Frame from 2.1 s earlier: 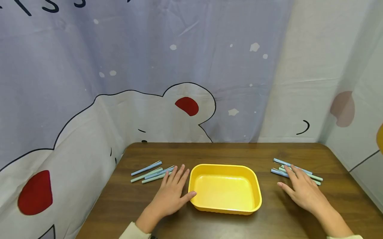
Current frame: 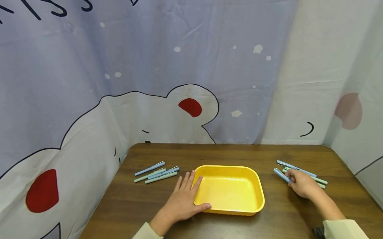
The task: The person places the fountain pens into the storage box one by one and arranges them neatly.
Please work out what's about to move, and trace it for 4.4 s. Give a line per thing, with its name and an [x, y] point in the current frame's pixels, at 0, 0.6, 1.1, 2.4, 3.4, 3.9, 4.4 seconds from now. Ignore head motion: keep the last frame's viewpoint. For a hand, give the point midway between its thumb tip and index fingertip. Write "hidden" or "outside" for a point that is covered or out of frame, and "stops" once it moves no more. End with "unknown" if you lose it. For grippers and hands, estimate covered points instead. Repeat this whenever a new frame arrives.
blue fountain pen: [288, 180] [284, 180] [273, 181] [248, 180] [233, 182] [225, 184] [218, 185]
right hand: [283, 179] [276, 178] [267, 175] [242, 172] [227, 174] [219, 177] [214, 179]

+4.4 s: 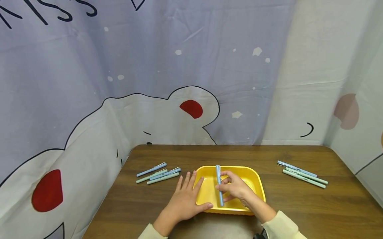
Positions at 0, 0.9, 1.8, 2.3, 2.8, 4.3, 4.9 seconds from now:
blue fountain pen: [220, 185] [210, 188] [205, 189] [207, 190] stops
right hand: [215, 180] [206, 186] [202, 189] [205, 190] [215, 185] [249, 173] [262, 174]

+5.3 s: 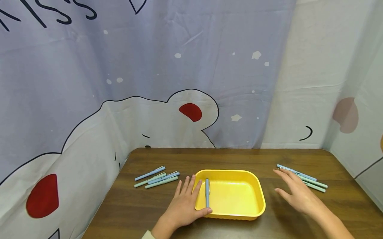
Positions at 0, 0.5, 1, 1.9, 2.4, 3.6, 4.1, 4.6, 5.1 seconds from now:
green fountain pen: [305, 183] [305, 183] [305, 183] [305, 183] [305, 183] [298, 187] [298, 188] [296, 185] [293, 186]
right hand: [270, 179] [279, 180] [285, 181] [292, 183] [293, 182] [290, 183] [290, 185] [287, 182] [283, 179]

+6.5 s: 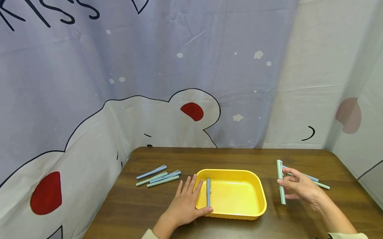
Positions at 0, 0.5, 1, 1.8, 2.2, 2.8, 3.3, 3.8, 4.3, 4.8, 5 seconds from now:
green fountain pen: [281, 182] [274, 180] [265, 180] [250, 182] [244, 184] [237, 188] [232, 191] [228, 192] [223, 192] [220, 193] [219, 194]
right hand: [276, 175] [268, 172] [259, 171] [244, 173] [239, 175] [232, 180] [227, 183] [223, 185] [219, 186] [216, 188] [215, 188]

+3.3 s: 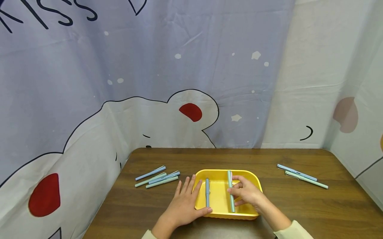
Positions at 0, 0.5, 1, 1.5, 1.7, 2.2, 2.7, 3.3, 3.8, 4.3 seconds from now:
green fountain pen: [231, 191] [226, 192] [222, 192] [219, 193] [218, 194] [214, 194] stops
right hand: [226, 183] [221, 185] [218, 186] [215, 188] [214, 189] [211, 190] [210, 191] [211, 191] [222, 181] [235, 174]

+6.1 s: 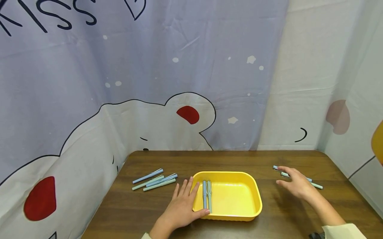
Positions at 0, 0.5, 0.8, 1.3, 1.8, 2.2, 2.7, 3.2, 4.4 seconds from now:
green fountain pen: [302, 181] [302, 181] [302, 181] [302, 181] [302, 181] [300, 180] [299, 185] [297, 190] [281, 184]
right hand: [273, 173] [279, 174] [283, 175] [285, 177] [287, 178] [289, 178] [290, 181] [288, 182] [275, 173]

